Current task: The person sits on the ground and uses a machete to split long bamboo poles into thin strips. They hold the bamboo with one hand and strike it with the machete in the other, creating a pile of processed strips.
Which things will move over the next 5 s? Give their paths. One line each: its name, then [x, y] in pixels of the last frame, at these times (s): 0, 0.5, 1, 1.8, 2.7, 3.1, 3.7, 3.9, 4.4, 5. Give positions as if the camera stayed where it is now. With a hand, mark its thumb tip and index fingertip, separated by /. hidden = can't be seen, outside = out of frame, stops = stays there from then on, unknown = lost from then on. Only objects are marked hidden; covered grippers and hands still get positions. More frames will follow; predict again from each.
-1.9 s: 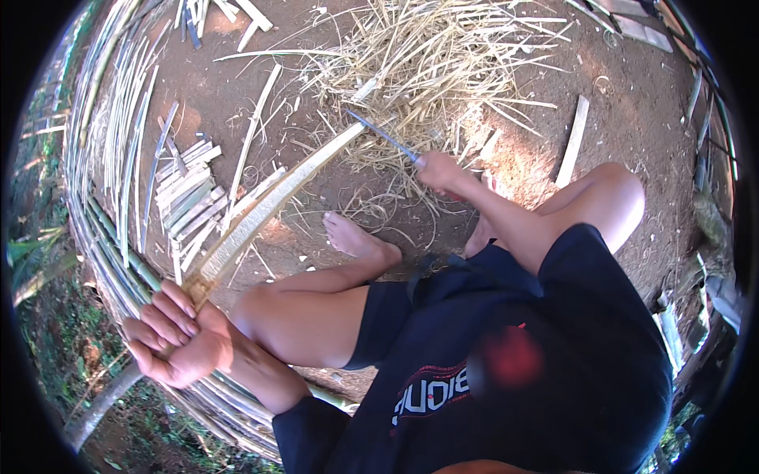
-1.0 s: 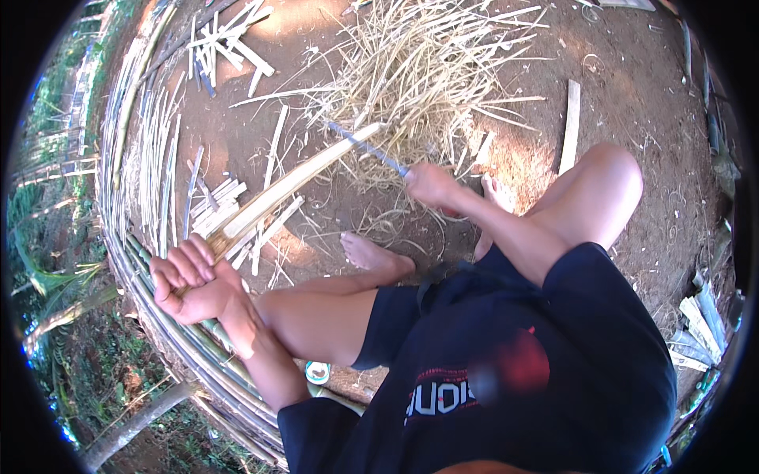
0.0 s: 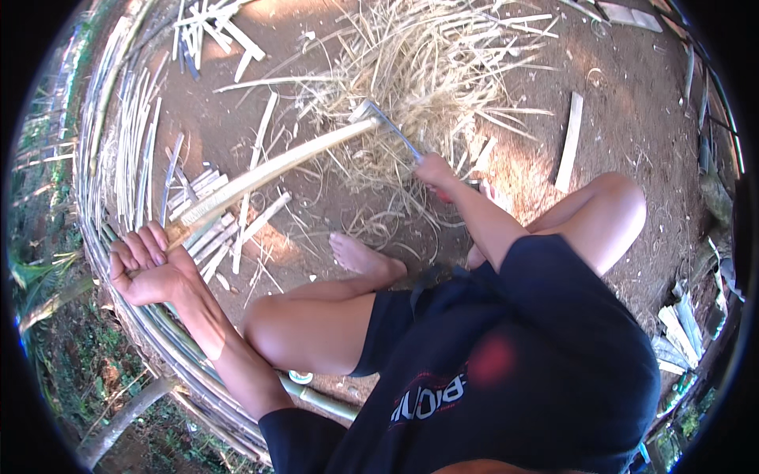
long flat bamboo strip: [263, 173] [253, 182] [270, 211] [253, 197] [224, 218] [230, 234] [258, 220] [255, 213] [262, 197] [254, 184]
machete with red-tipped handle: [406, 142] [415, 151] [311, 210] [354, 163] [417, 147] [299, 212] [342, 186] [352, 173] [345, 175] [371, 151]
left hand: [111, 252]/[133, 269] [111, 247]/[130, 261] [149, 309]/[168, 314] [140, 288]/[160, 296] [128, 276]/[145, 277] [134, 289]/[154, 275] [144, 310]/[163, 295] [141, 306]/[160, 292] [133, 299]/[151, 287] [125, 269]/[138, 266]
right hand: [411, 173]/[410, 173] [422, 183]/[428, 181] [373, 231]/[370, 217] [400, 184]/[402, 180] [418, 171]/[425, 173] [343, 251]/[353, 235] [374, 222]/[375, 215] [384, 209]/[384, 204] [384, 194]/[383, 190] [394, 179]/[395, 178]

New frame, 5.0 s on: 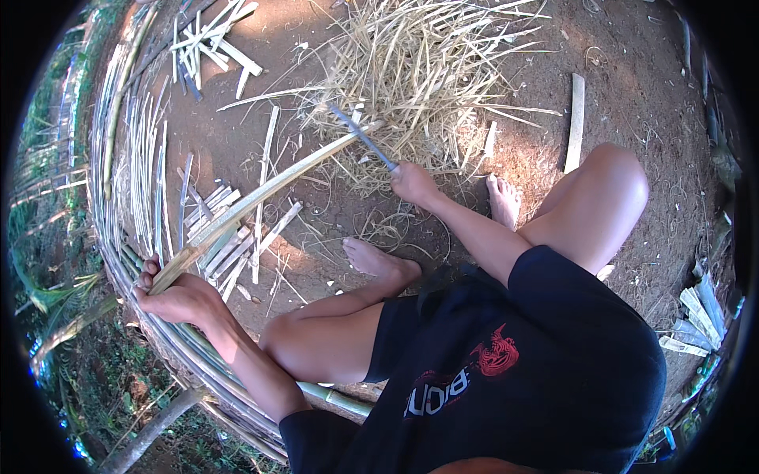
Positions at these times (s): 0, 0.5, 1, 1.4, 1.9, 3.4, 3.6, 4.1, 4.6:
long flat bamboo strip: [259, 196] [267, 189] [261, 194] [217, 233] [222, 225] [233, 190] [230, 188] [243, 186] [229, 204]
machete with red-tipped handle: [377, 152] [332, 180] [396, 148] [402, 147] [349, 170] [403, 142] [386, 147] [375, 157] [402, 147]
left hand: [139, 285]/[151, 281] [138, 289]/[157, 285] [135, 280]/[154, 281] [125, 305]/[139, 290] [149, 240]/[158, 227] [147, 265]/[146, 254] [142, 259]/[144, 253] [142, 259]/[149, 257] [146, 261]/[149, 257]
right hand: [402, 178]/[404, 177] [380, 191]/[380, 187] [414, 177]/[418, 173] [407, 181]/[415, 183] [370, 224]/[387, 228] [415, 179]/[421, 180] [412, 177]/[416, 175] [400, 183]/[401, 180] [413, 174]/[420, 176]

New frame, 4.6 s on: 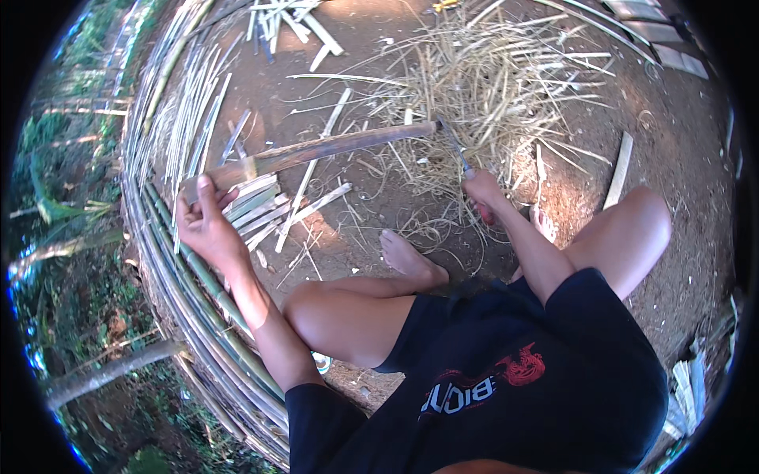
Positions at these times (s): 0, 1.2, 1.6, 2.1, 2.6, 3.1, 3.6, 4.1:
long flat bamboo strip: [308, 150] [313, 170] [320, 155] [320, 143] [313, 164] [312, 178] [325, 164] [324, 156]
machete with red-tipped handle: [463, 158] [440, 161] [463, 156] [465, 153] [465, 160] [409, 169] [410, 169] [454, 155]
left hand: [203, 176]/[204, 176] [217, 213]/[221, 206] [202, 201]/[208, 191] [201, 194]/[206, 185] [203, 218]/[205, 200] [214, 229]/[216, 209] [204, 224]/[210, 202] [198, 211]/[205, 188]
right hand: [466, 185]/[471, 189] [455, 197]/[458, 200] [468, 187]/[473, 190] [468, 182]/[470, 183] [468, 181]/[470, 185] [439, 209]/[440, 205] [445, 197]/[447, 196] [463, 185]/[464, 184]

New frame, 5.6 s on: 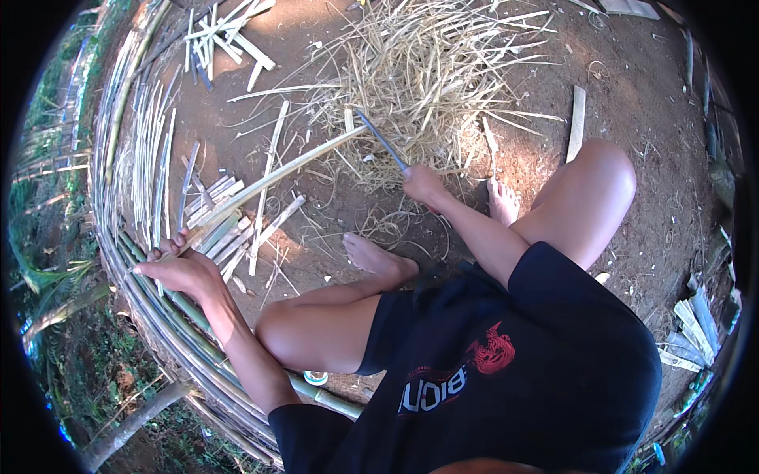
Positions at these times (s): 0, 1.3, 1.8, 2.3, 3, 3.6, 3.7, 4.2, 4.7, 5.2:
long flat bamboo strip: [255, 187] [268, 184] [266, 182] [266, 176] [270, 175] [271, 175] [263, 176] [251, 235] [278, 106] [387, 158]
machete with red-tipped handle: [391, 150] [393, 145] [340, 180] [397, 147] [397, 144] [414, 146] [393, 150] [394, 149] [403, 160] [403, 160]
left hand: [133, 269]/[155, 249] [137, 267]/[165, 260] [132, 260]/[164, 264] [126, 248]/[161, 258] [128, 246]/[161, 256] [128, 247]/[161, 256] [128, 252]/[159, 260] [87, 329]/[115, 329] [76, 139]/[110, 98] [386, 278]/[391, 245]
right hand: [410, 176]/[412, 174] [408, 175]/[410, 173] [382, 192]/[385, 188] [402, 175]/[403, 173] [409, 176]/[412, 170] [422, 177]/[424, 177] [411, 179]/[414, 179] [390, 184]/[393, 151] [384, 224]/[389, 218] [384, 194]/[390, 204]

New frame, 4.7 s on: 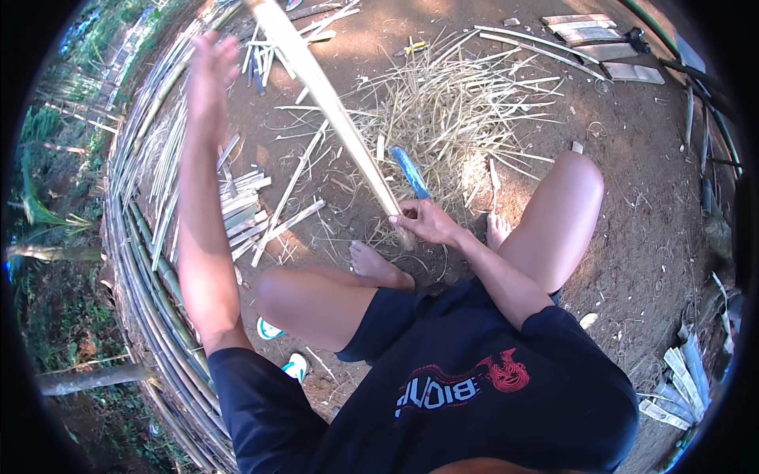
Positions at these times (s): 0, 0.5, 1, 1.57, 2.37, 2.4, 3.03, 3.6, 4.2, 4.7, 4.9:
long flat bamboo strip: [332, 107] [405, 169] [338, 97] [308, 133] [301, 148] [303, 148] [304, 146] [323, 168] [346, 190] [362, 198] [366, 200]
machete with red-tipped handle: [415, 180] [415, 180] [415, 180] [416, 190] [399, 157] [399, 156] [387, 175] [301, 198] [320, 223] [333, 220] [337, 220]
left hand: [213, 40]/[227, 40] [389, 262]/[398, 232] [273, 121]/[276, 125] [221, 153]/[236, 159] [231, 165]/[247, 164] [231, 165]/[247, 163] [232, 169]/[243, 152] [274, 205]/[270, 193] [319, 245]/[309, 234] [341, 261]/[330, 252] [350, 266]/[338, 257]
right hand: [395, 219]/[398, 219] [398, 198]/[401, 209] [426, 189]/[431, 189] [426, 228]/[434, 215] [424, 204]/[421, 216] [429, 193]/[425, 208] [403, 245]/[410, 238] [366, 252]/[371, 233] [391, 265]/[400, 253] [408, 258]/[410, 246] [412, 255]/[417, 248]

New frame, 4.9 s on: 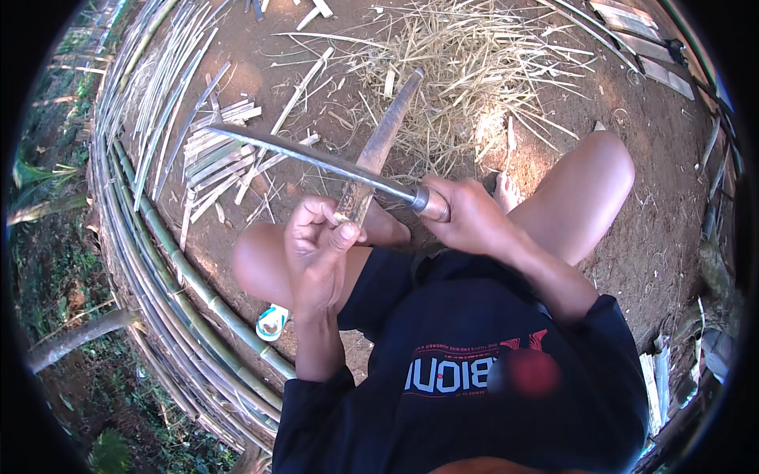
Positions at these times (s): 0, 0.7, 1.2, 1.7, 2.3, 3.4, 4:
long flat bamboo strip: [379, 145] [392, 142] [401, 141] [402, 150] [414, 152] [414, 150] [364, 146]
machete with red-tipped handle: [338, 166] [348, 172] [322, 218] [330, 208] [337, 206] [412, 154] [388, 153]
left hand: [351, 228]/[335, 213] [367, 232]/[349, 221] [379, 241]/[363, 224] [375, 246]/[358, 229] [390, 244]/[375, 234] [395, 247]/[376, 232] [309, 227]/[295, 207]
right hand: [424, 216]/[430, 209] [427, 231]/[434, 221] [425, 243]/[434, 232] [420, 254]/[429, 244] [432, 246]/[444, 238] [453, 212]/[462, 211] [435, 203]/[443, 197]

